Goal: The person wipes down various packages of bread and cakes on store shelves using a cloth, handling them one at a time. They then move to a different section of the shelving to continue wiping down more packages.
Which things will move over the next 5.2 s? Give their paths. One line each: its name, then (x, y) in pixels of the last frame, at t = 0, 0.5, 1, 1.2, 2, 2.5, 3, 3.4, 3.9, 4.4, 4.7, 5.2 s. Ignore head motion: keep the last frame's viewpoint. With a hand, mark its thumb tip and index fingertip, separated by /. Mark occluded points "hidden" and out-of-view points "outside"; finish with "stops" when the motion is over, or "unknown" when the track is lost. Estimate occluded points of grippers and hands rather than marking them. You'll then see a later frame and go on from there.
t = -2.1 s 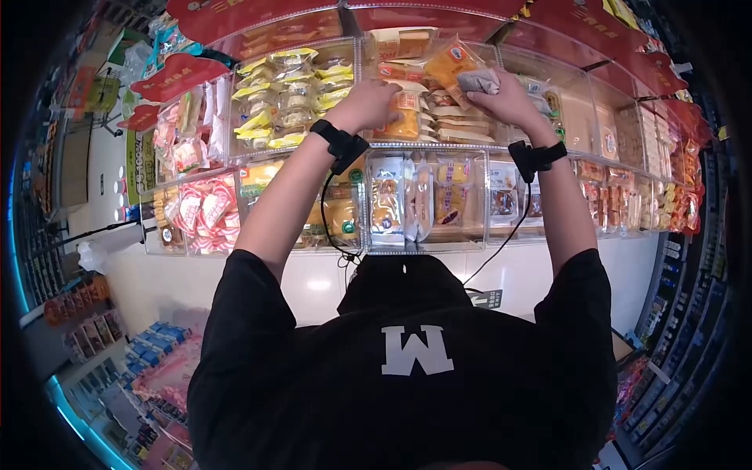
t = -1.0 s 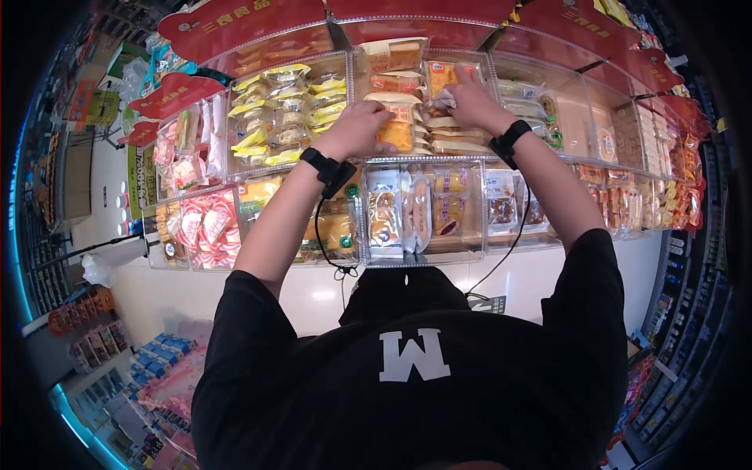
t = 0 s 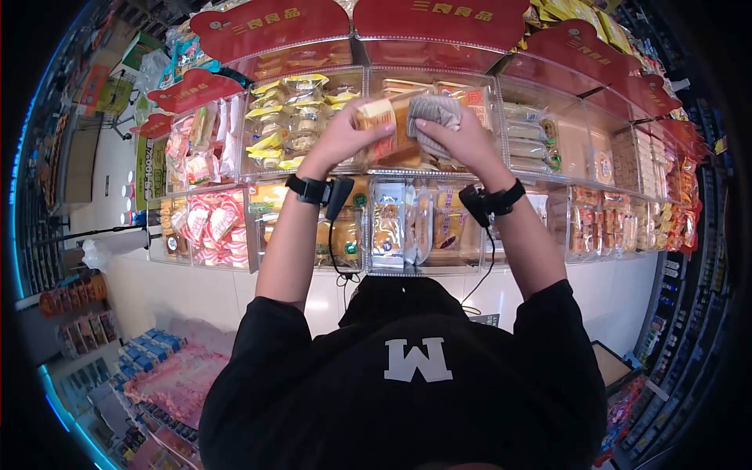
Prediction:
grey striped cloth: (432, 117) (406, 157) (400, 183) (386, 220) (461, 160) (480, 138) (383, 212) (434, 168) (401, 199) (409, 173) (440, 165) (463, 165)
orange bread package: (392, 127) (396, 172) (385, 150) (391, 147) (426, 166) (397, 160) (397, 161) (397, 163) (378, 145) (398, 131) (411, 132) (407, 141)
left hand: (393, 127)/(382, 107) (369, 149)/(399, 144) (356, 151)/(392, 145) (343, 152)/(386, 147) (412, 196)/(427, 152) (406, 185)/(388, 144) (410, 197)/(391, 149) (392, 171)/(385, 144) (367, 154)/(382, 145) (384, 161)/(382, 145) (410, 168)/(407, 140) (406, 155)/(406, 134)
right hand: (417, 124)/(416, 107) (414, 169)/(409, 138) (396, 203)/(379, 182) (400, 217)/(371, 205) (440, 155)/(437, 134) (446, 149)/(455, 122) (400, 212)/(369, 193) (431, 185)/(427, 148) (416, 213)/(391, 182) (403, 181)/(404, 156) (420, 165)/(427, 148) (450, 160)/(448, 138)

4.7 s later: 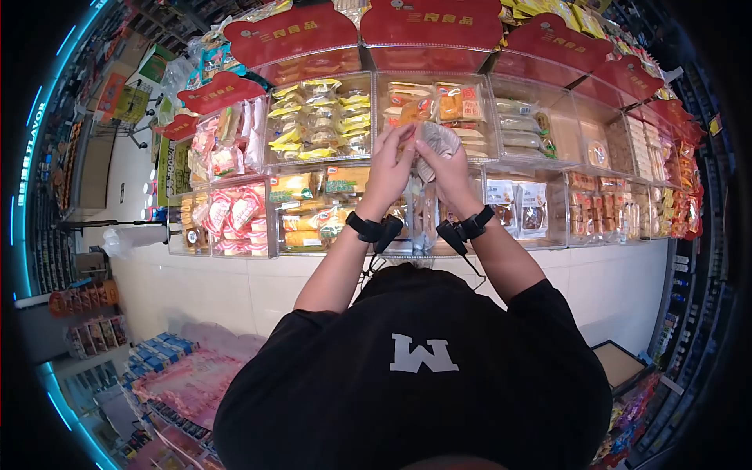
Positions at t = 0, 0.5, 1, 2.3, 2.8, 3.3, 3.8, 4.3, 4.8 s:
grey striped cloth: (436, 143) (456, 143) (452, 123) (424, 82) (412, 91) (399, 94) (419, 112) (455, 124) (448, 119)
orange bread package: (411, 120) (408, 127) (435, 106) (403, 70) (407, 95) (394, 95) (406, 97) stops
left hand: (411, 147)/(408, 125) (407, 136)/(407, 121) (424, 118)/(420, 105) (399, 112)/(404, 100) (407, 146)/(406, 124) (406, 142)/(404, 128) (389, 114)/(394, 89) (392, 114)/(396, 86) (397, 127)/(392, 111)
right hand: (419, 142)/(425, 130) (444, 139)/(442, 122) (440, 124)/(437, 113) (430, 87)/(415, 75) (420, 94)/(414, 90) (409, 97)/(403, 91) (427, 115)/(415, 107) (468, 127)/(458, 122) (453, 126)/(445, 114)

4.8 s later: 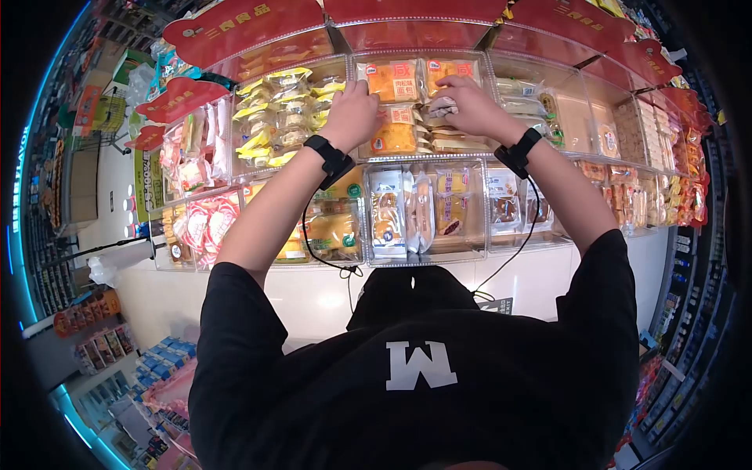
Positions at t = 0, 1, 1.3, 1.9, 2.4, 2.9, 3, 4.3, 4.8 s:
grey striped cloth: (442, 107) (432, 96) (438, 127) (404, 169) (426, 150) (402, 207) (418, 177) (428, 158) (459, 190)
orange bread package: (394, 132) (385, 81) (374, 107) (379, 168) (397, 182) (370, 167) (378, 180) (400, 178) (420, 157)
left hand: (379, 120)/(373, 100) (379, 87)/(375, 76) (368, 117)/(365, 100) (400, 168)/(392, 142) (399, 191)/(385, 159) (354, 179)/(356, 155) (356, 179)/(361, 155) (352, 172)/(391, 137) (367, 172)/(355, 147)
right hand: (448, 116)/(438, 102) (423, 81)/(414, 79) (421, 113)/(427, 100) (414, 174)/(409, 147) (438, 166)/(424, 135) (417, 213)/(389, 202) (425, 193)/(408, 166) (427, 172)/(416, 144) (460, 157)/(438, 134)

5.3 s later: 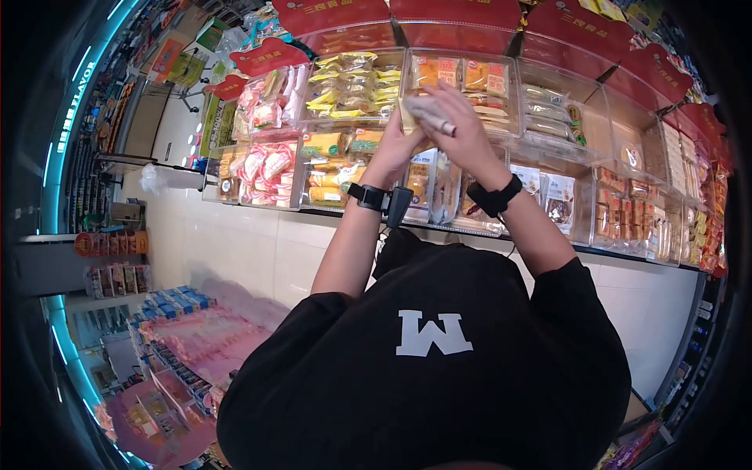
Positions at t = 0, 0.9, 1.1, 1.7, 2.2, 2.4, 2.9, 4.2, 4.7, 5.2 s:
grey striped cloth: (428, 113) (430, 123) (447, 112) (447, 116) (475, 106) (492, 114) (481, 119) (495, 159) (326, 199) (295, 218)
orange bread package: (408, 117) (418, 106) (417, 106) (408, 107) (444, 99) (449, 101) (439, 109) (433, 102) stops
left hand: (427, 125)/(422, 104) (387, 102)/(414, 98) (388, 100)/(417, 95) (376, 103)/(407, 96) (391, 95)/(430, 91) (422, 99)/(419, 94) (427, 104)/(426, 104) (295, 249)/(297, 250) (316, 343)/(319, 344) (302, 330)/(307, 331)
right hand: (436, 116)/(430, 94) (440, 131)/(423, 104) (449, 128)/(436, 99) (449, 129)/(437, 104) (452, 109)/(461, 93) (479, 108)/(473, 96) (477, 112)/(471, 106) (488, 149)/(501, 142) (324, 198)/(327, 190) (287, 206)/(295, 206)

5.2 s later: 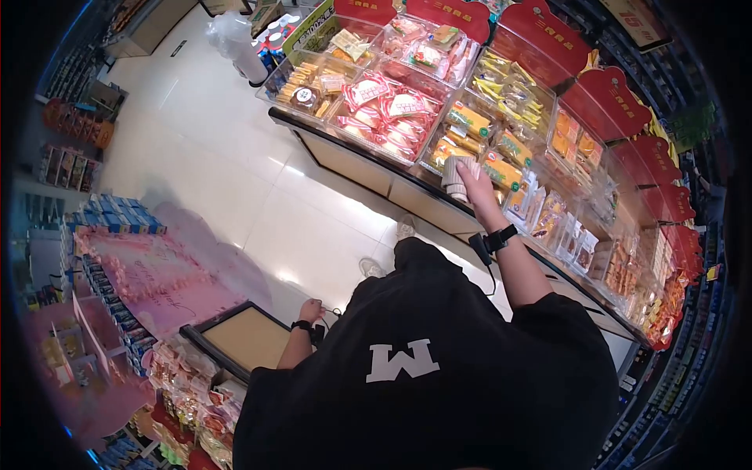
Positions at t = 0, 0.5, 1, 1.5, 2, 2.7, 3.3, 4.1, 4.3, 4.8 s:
grey striped cloth: (458, 175) (444, 146) (475, 127) (470, 95) (444, 41) (430, 59) (442, 52) (470, 84) (480, 86) (472, 87)
cake packet with green and blue label: (445, 36) (445, 36) (445, 36) (445, 36) (443, 36) (434, 43) (433, 81) (446, 97) (451, 105) (451, 96)
left hand: (320, 299)/(322, 302) (310, 290)/(310, 294) (309, 151)/(311, 154) (383, 53)/(387, 53) (428, 37)/(432, 34) (415, 23)/(427, 30) (424, 49)/(441, 57) (450, 91)/(460, 78) (455, 103)/(460, 86) (456, 96)/(462, 80)
right hand: (465, 160)/(458, 163) (437, 145)/(442, 143) (471, 127)/(472, 126) (465, 87)/(465, 89) (448, 33)/(444, 36) (435, 52)/(434, 53) (445, 66)/(447, 46) (479, 97)/(483, 74) (483, 103)/(481, 78) (484, 103)/(477, 76)

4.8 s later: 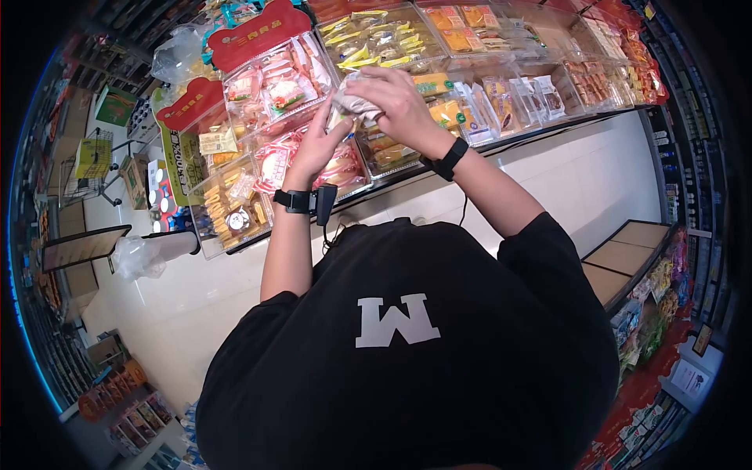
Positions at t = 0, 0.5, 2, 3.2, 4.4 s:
grey striped cloth: (358, 103) (374, 91) (347, 83) (337, 125) (414, 126)
cake packet with green and blue label: (342, 114) (343, 97) (328, 118) (312, 117) (365, 123)
left hand: (351, 121)/(337, 94) (329, 106)/(312, 87) (312, 122)/(314, 100) (293, 119)/(299, 99) (328, 115)/(341, 112)
right hand: (382, 104)/(353, 91) (373, 87)/(366, 78) (346, 98)/(339, 76) (348, 131)/(328, 113) (413, 116)/(404, 111)

